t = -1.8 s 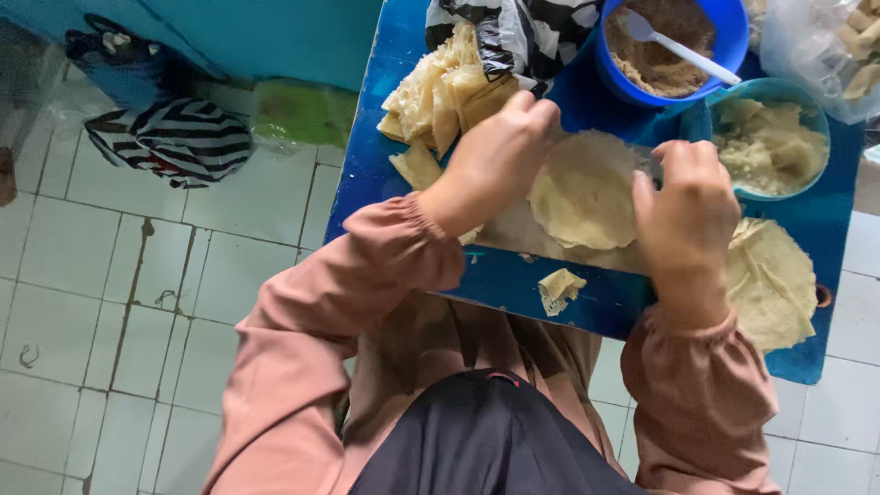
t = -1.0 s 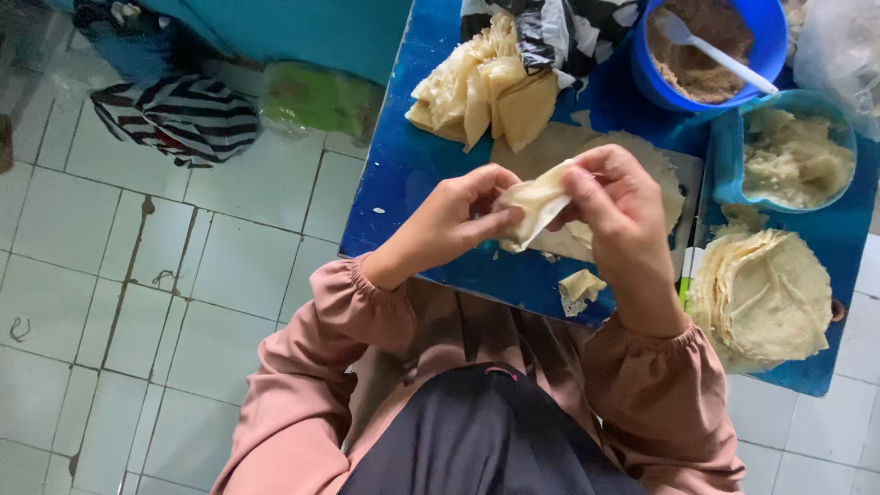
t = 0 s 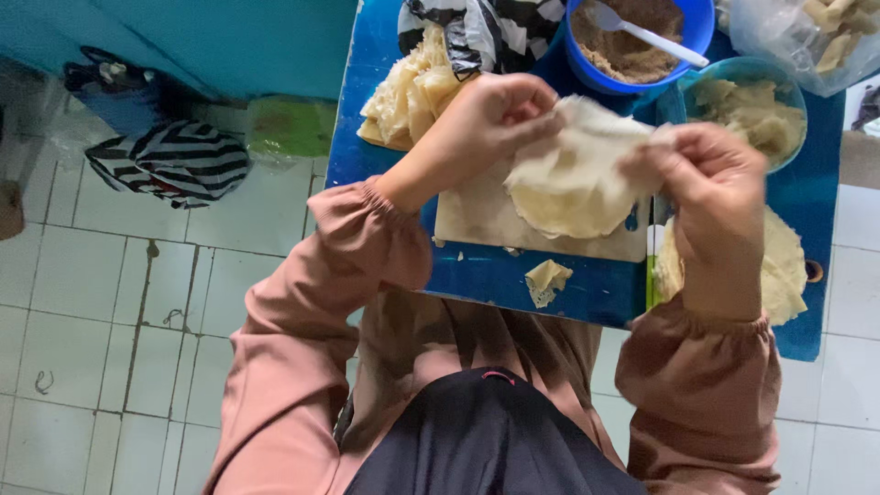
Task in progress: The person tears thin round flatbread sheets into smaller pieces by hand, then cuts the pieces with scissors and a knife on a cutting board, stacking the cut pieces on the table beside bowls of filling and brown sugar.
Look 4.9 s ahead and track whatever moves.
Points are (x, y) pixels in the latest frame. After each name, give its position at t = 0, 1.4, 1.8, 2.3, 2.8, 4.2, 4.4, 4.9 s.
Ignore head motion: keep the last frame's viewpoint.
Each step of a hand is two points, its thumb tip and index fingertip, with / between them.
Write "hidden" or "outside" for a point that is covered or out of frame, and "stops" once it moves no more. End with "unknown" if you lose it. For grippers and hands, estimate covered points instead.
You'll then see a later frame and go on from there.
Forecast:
small torn flatbread scrap: (547, 282) (547, 282) (547, 282) (545, 280) (535, 253) (399, 164) stops
thin round flatbread sheet: (584, 151) (589, 189) (593, 188) (581, 173) stops
bunch of round flatbread sheets: (773, 264) (773, 264) (773, 264) (773, 264) (773, 264) (744, 258) (763, 263) outside
left hand: (563, 127)/(559, 121) (584, 204)/(586, 136) (584, 208)/(583, 138) (563, 198)/(575, 163) (524, 257)/(529, 243) (707, 286)/(734, 247) (696, 312)/(721, 257) (715, 312)/(718, 268)
right hand: (655, 151)/(652, 149) (611, 142)/(614, 131) (617, 140)/(634, 126) (551, 282)/(550, 272) (555, 245)/(547, 245) (770, 288)/(763, 285) (794, 293)/(789, 286) outside

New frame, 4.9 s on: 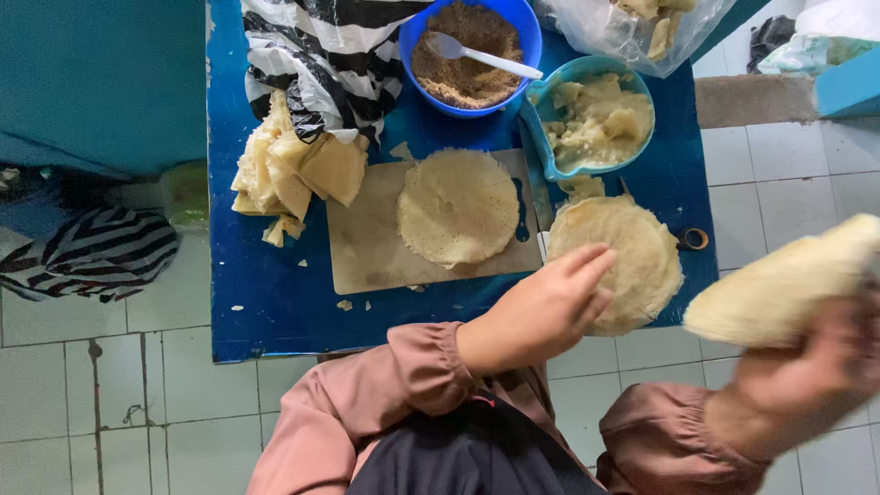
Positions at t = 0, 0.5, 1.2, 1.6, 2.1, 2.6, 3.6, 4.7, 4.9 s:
thin round flatbread sheet: hidden hidden hidden hidden hidden hidden (425, 286) (462, 342) (456, 327)
thin round flatbread sheet: hidden hidden (556, 267) (508, 265) (437, 254) (442, 276) (461, 287) (594, 311) (659, 305)
bunch of round flatbread sheets: (784, 286) (595, 244) (634, 273) (757, 295) (585, 234) stops
left hand: (609, 306)/(609, 260) (566, 281)/(588, 237) (511, 240)/(542, 234) (436, 243)/(474, 225) (416, 272)/(445, 238) (440, 301)/(447, 285) (425, 292)/(422, 260) (430, 359)/(479, 345) (404, 341)/(450, 312)
right hand: (841, 298)/(844, 270) (590, 279)/(594, 276) (717, 300)/(699, 273) (820, 321)/(829, 276) (524, 285)/(541, 264) (458, 307)/(463, 295) (501, 284)/(505, 276) (674, 283)/(647, 259) (720, 289)/(711, 262)

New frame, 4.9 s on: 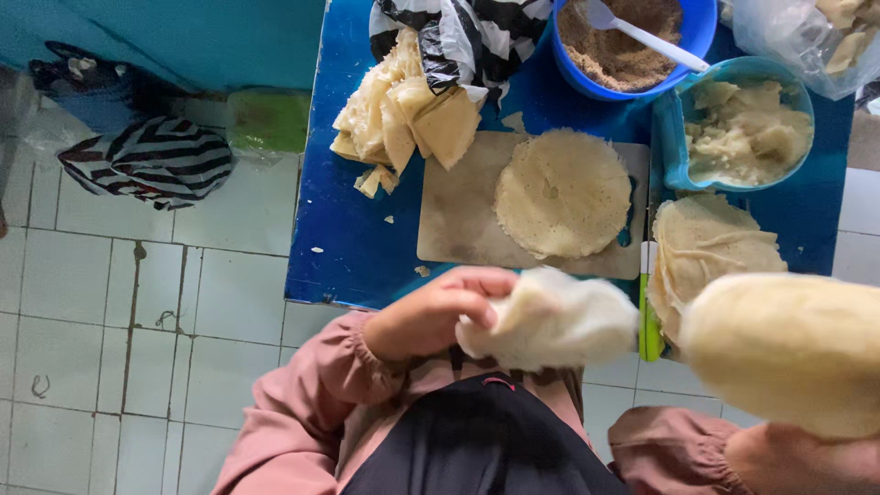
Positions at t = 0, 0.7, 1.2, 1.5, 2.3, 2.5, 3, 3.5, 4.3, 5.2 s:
thin round flatbread sheet: (550, 322) (561, 251) (568, 189) stops
thin round flatbread sheet: (784, 351) (731, 271) (731, 271) (731, 271) (731, 261) (725, 277) (613, 260) (563, 281) (528, 265) (486, 303)
left hand: (487, 323)/(537, 303) (563, 230)/(603, 217) (511, 226)/(525, 221) (524, 241)/(526, 233) (560, 276)/(593, 230) (647, 310)/(662, 276) (564, 251)/(582, 246) (553, 288)/(555, 265) (456, 236)/(467, 228) (426, 262)/(432, 243)
right hand: (863, 349)/(856, 318) (611, 246)/(601, 217) (590, 246)/(580, 234) (601, 247)/(595, 237) (685, 283)/(690, 283) (749, 290)/(747, 289) (657, 270)/(650, 266) (576, 276)/(583, 269) (619, 260)/(604, 236) (509, 295)/(492, 261)

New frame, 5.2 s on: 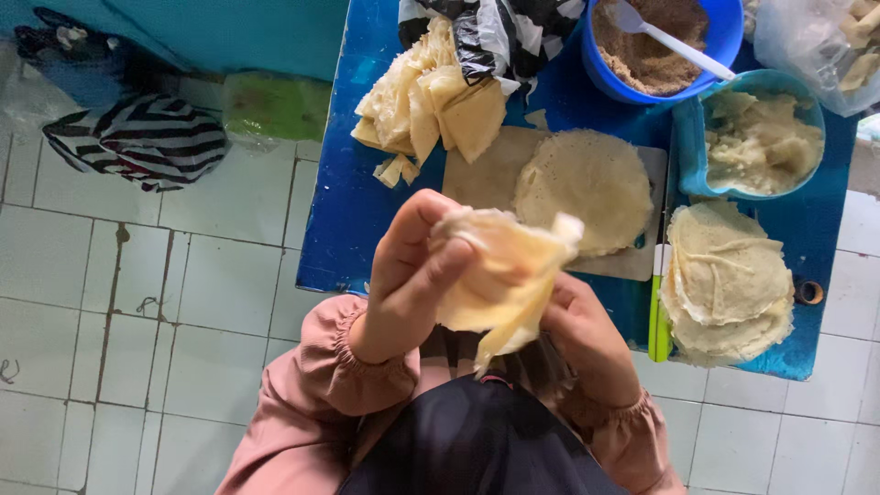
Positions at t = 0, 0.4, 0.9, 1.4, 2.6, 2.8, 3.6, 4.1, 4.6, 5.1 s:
thin round flatbread sheet: (516, 296) (530, 286) (569, 310) (596, 199) (585, 192) stops
thin round flatbread sheet: hidden (489, 233) (474, 321) (498, 228) (499, 214) (498, 219) (501, 275) (499, 277) (508, 270) (524, 245)
left hand: (460, 251)/(466, 233) (400, 216)/(396, 195) (542, 309)/(558, 257) (554, 188)/(544, 179) (536, 160)/(531, 153) (547, 156)/(528, 145) (507, 243)/(518, 242) (503, 251)/(502, 230) (508, 262)/(505, 254) (481, 228)/(491, 228)
right hand: (528, 291)/(507, 257) (560, 279)/(554, 249) (609, 310)/(593, 289) (636, 168)/(627, 166) (622, 156)/(629, 146) (617, 153)/(634, 140) (564, 230)/(581, 218) (518, 272)/(526, 266) (540, 269)/(541, 265) (566, 252)/(575, 247)

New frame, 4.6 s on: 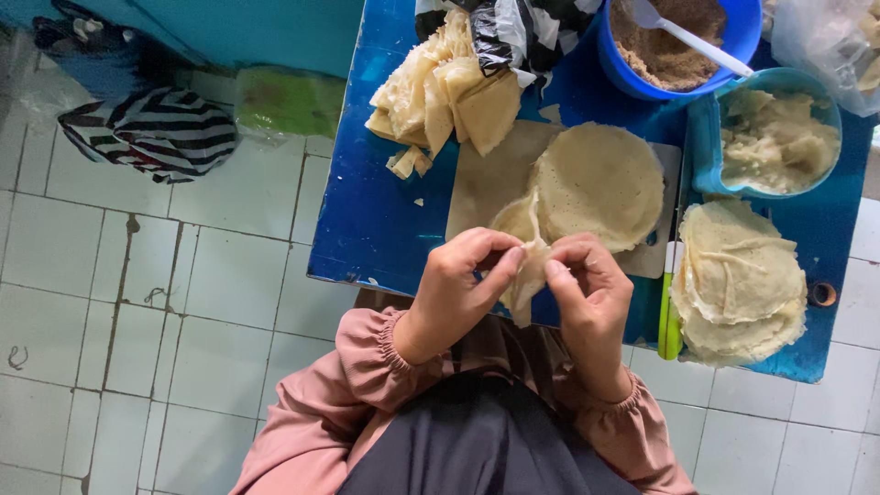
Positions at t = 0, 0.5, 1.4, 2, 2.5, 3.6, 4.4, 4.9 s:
thin round flatbread sheet: (524, 257) (540, 236) (544, 266) (697, 278) (609, 219) (602, 171) stops
thin round flatbread sheet: hidden hidden hidden (471, 223) (482, 246) (482, 246) (556, 268) (606, 247)
left hand: (520, 255)/(516, 247) (492, 222)/(502, 222) (487, 230)/(503, 215) (483, 257)/(479, 194) (582, 196)/(583, 201) (546, 116)/(554, 92) (554, 248)/(552, 234) (572, 223)/(568, 214)
right hand: (550, 263)/(552, 260) (578, 247)/(587, 242) (610, 243)/(601, 225) (715, 267)/(700, 253) (654, 187)/(648, 176) (613, 185)/(625, 170) (594, 236)/(599, 208) (656, 231)/(650, 222)

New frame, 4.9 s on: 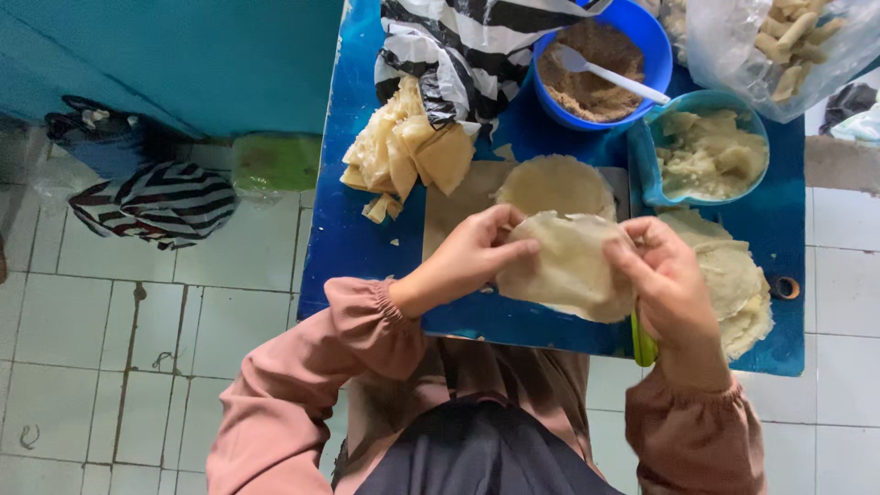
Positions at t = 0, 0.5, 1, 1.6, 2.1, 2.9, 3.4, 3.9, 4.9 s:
thin round flatbread sheet: (567, 265) (555, 218) (561, 218) (541, 205) (569, 198) (569, 198) (569, 198) (569, 198) hidden
thin round flatbread sheet: hidden hidden hidden hidden hidden (619, 266) (577, 251) (595, 272) (564, 225)
bunch of round flatbread sheets: (729, 275) (729, 275) (729, 275) (729, 275) (704, 263) (728, 265) (721, 287) stops
left hand: (535, 247)/(532, 239) (526, 183)/(520, 173) (536, 219)/(550, 192) (526, 271)/(534, 263) (605, 310)/(615, 293) (581, 247)/(595, 250) (547, 232)/(562, 231) (543, 228)/(543, 207) (544, 191)/(542, 178)
right hand: (613, 246)/(608, 238) (592, 177)/(598, 173) (583, 174)/(600, 188) (556, 215)/(560, 186) (666, 289)/(675, 283) (769, 288)/(760, 254) (704, 279)/(728, 271) (654, 255)/(648, 247) (610, 219)/(606, 211)

